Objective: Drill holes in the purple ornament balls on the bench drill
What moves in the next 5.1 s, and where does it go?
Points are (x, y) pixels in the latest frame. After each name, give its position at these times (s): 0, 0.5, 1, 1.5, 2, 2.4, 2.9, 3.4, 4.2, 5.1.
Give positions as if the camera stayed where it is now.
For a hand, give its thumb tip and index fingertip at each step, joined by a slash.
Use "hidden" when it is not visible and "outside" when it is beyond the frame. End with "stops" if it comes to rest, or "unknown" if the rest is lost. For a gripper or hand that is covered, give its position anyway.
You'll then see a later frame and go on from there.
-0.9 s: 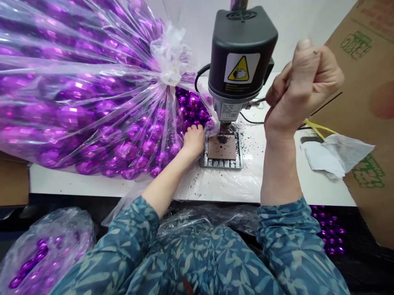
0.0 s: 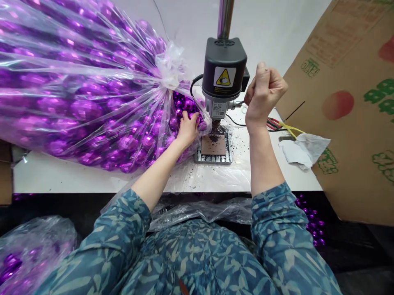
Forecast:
purple ornament ball: (191, 120) (208, 148) (207, 142) (212, 139) (215, 141) (215, 141) (215, 140) (215, 142) hidden hidden
left hand: (195, 125)/(198, 114) (204, 140)/(206, 139) (206, 138)/(200, 137) (212, 139)/(208, 135) (217, 146)/(213, 136) (217, 145)/(213, 137) (217, 146)/(213, 137) (217, 146)/(213, 137) (193, 152)/(203, 150) (191, 138)/(196, 132)
right hand: (270, 60)/(258, 90) (265, 63)/(256, 91) (272, 66)/(254, 97) (266, 62)/(258, 97) (266, 64)/(258, 98) (260, 89)/(259, 117) (251, 111)/(256, 128) (252, 110)/(255, 129) (263, 70)/(261, 100) (264, 70)/(263, 102)

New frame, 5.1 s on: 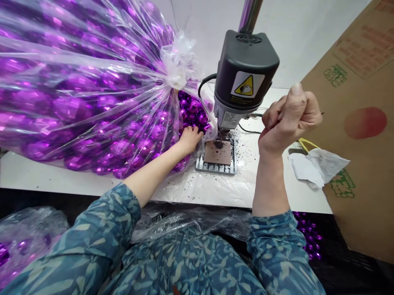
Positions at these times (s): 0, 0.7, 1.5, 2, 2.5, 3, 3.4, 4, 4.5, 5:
purple ornament ball: hidden (213, 149) (212, 147) (218, 148) (218, 148) (220, 148) (219, 149) (220, 148) (213, 160) (225, 176)
left hand: (193, 141)/(200, 136) (211, 143)/(208, 142) (215, 150)/(205, 145) (219, 154)/(215, 142) (221, 155)/(215, 143) (223, 156)/(217, 143) (222, 156)/(218, 143) (223, 156)/(218, 143) (218, 167)/(214, 155) (223, 188)/(228, 182)
right hand: (300, 82)/(288, 119) (305, 86)/(287, 121) (298, 91)/(281, 123) (299, 91)/(280, 122) (300, 90)/(281, 122) (298, 92)/(281, 125) (289, 112)/(279, 139) (268, 133)/(267, 151) (312, 75)/(289, 110) (312, 78)/(284, 111)

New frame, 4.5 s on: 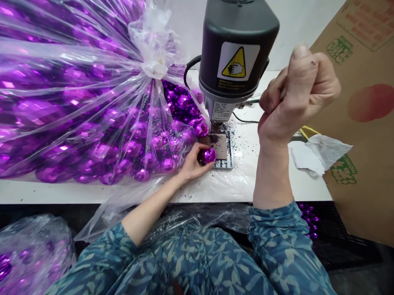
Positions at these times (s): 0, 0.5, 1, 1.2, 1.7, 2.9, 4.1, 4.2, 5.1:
drill press feed lever: (254, 102) (254, 102) (257, 104) (255, 103) (256, 102) (257, 102) (254, 109) (253, 111) (258, 96)
purple ornament ball: (209, 156) (222, 171) (221, 174) (210, 155) (208, 155) (214, 141) (214, 141) (215, 141) hidden
left hand: (214, 162)/(209, 150) (221, 185)/(225, 178) (222, 178)/(226, 169) (203, 148)/(208, 147) (204, 147)/(207, 144) (218, 148)/(212, 135) (220, 148)/(210, 138) (220, 148)/(210, 138) (200, 230)/(206, 224)
right hand: (332, 33)/(293, 92) (330, 39)/(286, 94) (348, 58)/(291, 100) (336, 54)/(287, 102) (313, 56)/(281, 96) (331, 43)/(292, 102) (272, 119)/(270, 139) (265, 127)/(267, 143) (313, 15)/(304, 67)

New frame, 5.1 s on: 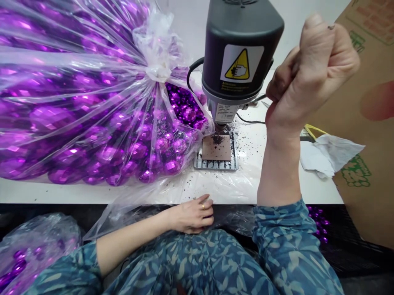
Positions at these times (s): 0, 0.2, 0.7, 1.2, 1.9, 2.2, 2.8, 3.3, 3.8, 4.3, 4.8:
drill press feed lever: (261, 98) (260, 99) (262, 99) (262, 100) (264, 99) (264, 99) (264, 100) (264, 100) (264, 101) (259, 107) (258, 110)
purple ornament ball: hidden hidden hidden (214, 152) (209, 146) (209, 143) (213, 142) (216, 141) stops
left hand: (204, 233)/(210, 227) (214, 196)/(218, 192) (196, 143)/(194, 135) (211, 151)/(211, 138) (209, 143)/(202, 137) (211, 143)/(201, 136) (215, 143)/(207, 138) (218, 145)/(213, 134) (218, 151)/(214, 137) stops
right hand: (317, 16)/(309, 68) (314, 19)/(309, 71) outside/(303, 74) outside/(306, 79) (373, 2)/(301, 83) outside/(301, 87) unknown

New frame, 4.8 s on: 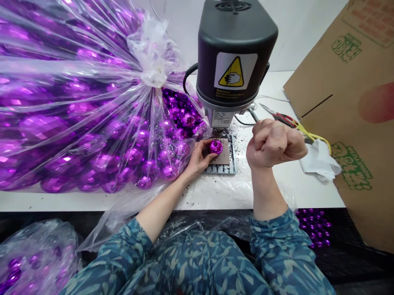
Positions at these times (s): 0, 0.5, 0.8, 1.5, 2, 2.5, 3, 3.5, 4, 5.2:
drill press feed lever: (254, 116) (253, 109) (252, 110) (254, 107) (256, 108) (256, 109) (257, 108) (257, 110) (255, 113) (254, 109)
purple ornament ball: (216, 147) (215, 148) (215, 201) hidden hidden hidden hidden hidden hidden hidden
purple ornament ball: hidden hidden hidden hidden (192, 127) (203, 147) (211, 146) (215, 147) (215, 147) (216, 184)
left hand: (217, 154)/(211, 141) (217, 154)/(211, 142) (218, 211)/(219, 196) (197, 141)/(209, 136) (196, 129)/(194, 118) (207, 150)/(200, 142) (213, 150)/(208, 140) (220, 154)/(213, 141) (220, 154)/(212, 141) (222, 193)/(218, 177)
right hand: (274, 127)/(271, 148) (295, 59)/(287, 109) (311, 57)/(294, 96) (306, 56)/(287, 109) (327, 57)/(287, 111) (326, 63)/(286, 112) (324, 53)/(289, 112) (311, 67)/(285, 119) (290, 107)/(280, 140) (333, 38)/(289, 101)

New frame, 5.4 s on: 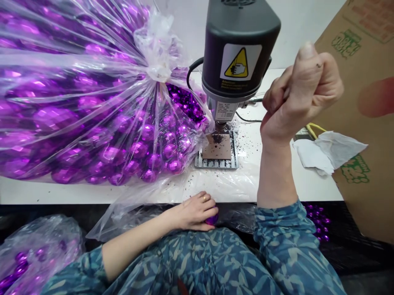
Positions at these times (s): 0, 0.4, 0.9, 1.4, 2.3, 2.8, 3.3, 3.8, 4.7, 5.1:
drill press feed lever: (257, 100) (258, 99) (263, 99) (260, 100) (263, 100) (265, 100) (264, 100) (261, 101) (255, 110) (258, 99)
purple ornament ball: hidden hidden hidden (215, 154) (212, 144) (213, 141) (217, 142) (218, 142) (218, 142) (215, 146)
left hand: (215, 231)/(216, 215) (207, 154)/(218, 152) (200, 131)/(206, 124) (210, 151)/(210, 142) (215, 150)/(208, 134) (215, 146)/(211, 131) (222, 150)/(216, 135) (223, 148)/(216, 136) (223, 147)/(216, 136) (221, 150)/(212, 141)
right hand: (328, 34)/(291, 96) (330, 41)/(291, 98) (328, 47)/(287, 100) (310, 54)/(287, 104) (316, 57)/(287, 106) (322, 55)/(291, 108) (322, 54)/(291, 108) (304, 72)/(288, 118) (269, 125)/(270, 144) (305, 27)/(302, 80)

